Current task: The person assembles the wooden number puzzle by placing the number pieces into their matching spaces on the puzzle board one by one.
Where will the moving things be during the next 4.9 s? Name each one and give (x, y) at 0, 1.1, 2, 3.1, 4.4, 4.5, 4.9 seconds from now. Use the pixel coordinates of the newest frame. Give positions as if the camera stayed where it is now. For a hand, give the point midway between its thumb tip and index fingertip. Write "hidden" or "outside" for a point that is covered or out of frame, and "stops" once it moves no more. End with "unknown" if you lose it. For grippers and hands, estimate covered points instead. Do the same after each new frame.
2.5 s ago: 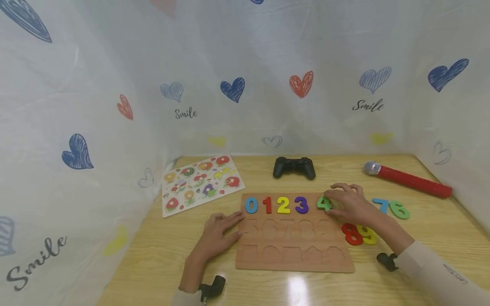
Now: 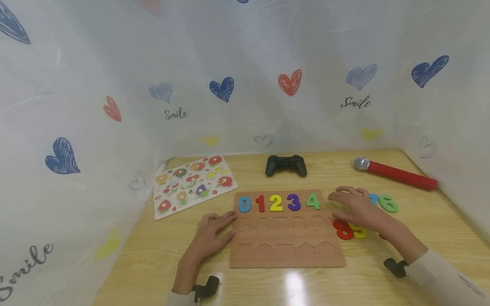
purple number 5 piece: hidden hidden (384, 228) (384, 228) (378, 226) (376, 226) (371, 225)
right hand: (330, 209) (350, 221) (364, 226) (382, 232) (374, 231) (373, 231) (368, 231)

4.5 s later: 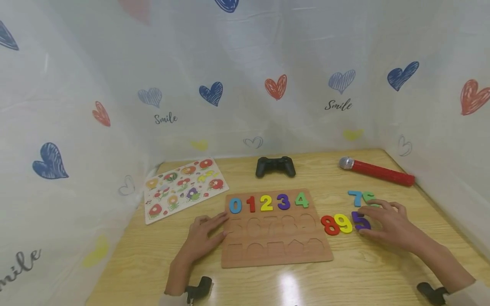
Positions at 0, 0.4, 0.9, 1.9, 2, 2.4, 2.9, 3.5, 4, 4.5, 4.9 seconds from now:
purple number 5 piece: (361, 221) (356, 220) (347, 219) (330, 219) (328, 220) (322, 221) (314, 222) (305, 223) (297, 225) (290, 225) (283, 225)
right hand: (358, 226) (354, 226) (344, 224) (328, 224) (326, 224) (319, 225) (312, 226) (301, 228) (294, 229) (287, 229) (280, 228)

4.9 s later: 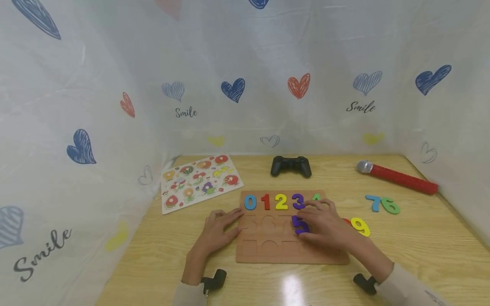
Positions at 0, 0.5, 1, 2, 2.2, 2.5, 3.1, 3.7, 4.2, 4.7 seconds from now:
purple number 5 piece: (300, 225) (292, 225) (284, 223) (270, 223) (267, 223) (262, 223) (255, 223) (250, 223) stops
right hand: (296, 228) (287, 227) (279, 227) (264, 226) (261, 227) (256, 227) (249, 226) (243, 227) (244, 226) (254, 228)

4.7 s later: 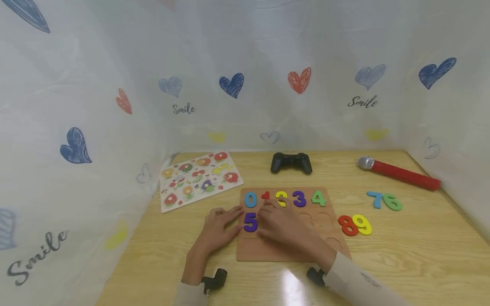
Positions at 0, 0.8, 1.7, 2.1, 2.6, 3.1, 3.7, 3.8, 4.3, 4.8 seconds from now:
right hand: (255, 227) (286, 227) (322, 223) (339, 222) (361, 217) (379, 213) (387, 207) (388, 206) (391, 204) (392, 204)

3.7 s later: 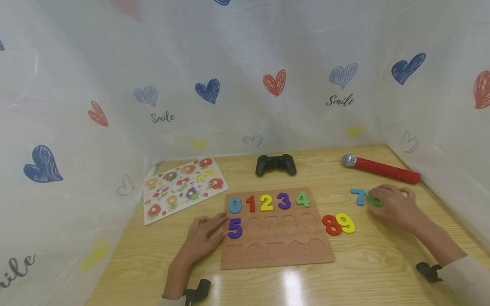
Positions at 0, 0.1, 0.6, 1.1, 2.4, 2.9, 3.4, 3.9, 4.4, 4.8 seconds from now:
green number 6 piece: (374, 200) (374, 200) (375, 198) (374, 198) (366, 204) (362, 209) (352, 212) (344, 216) (331, 218) (322, 221)
right hand: (369, 204) (370, 203) (373, 201) (374, 201) (366, 208) (361, 213) (352, 216) (343, 219) (329, 222) (321, 224)

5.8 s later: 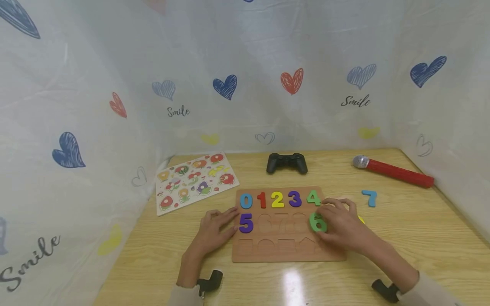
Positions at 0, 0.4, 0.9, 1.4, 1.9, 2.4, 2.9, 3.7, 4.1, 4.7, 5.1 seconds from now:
green number 6 piece: (318, 223) (309, 224) (297, 223) (285, 223) (276, 223) (270, 223) (265, 222) stops
right hand: (314, 226) (305, 227) (293, 226) (280, 225) (271, 225) (265, 225) (261, 227) (273, 225) (290, 223) (311, 221) (326, 217)

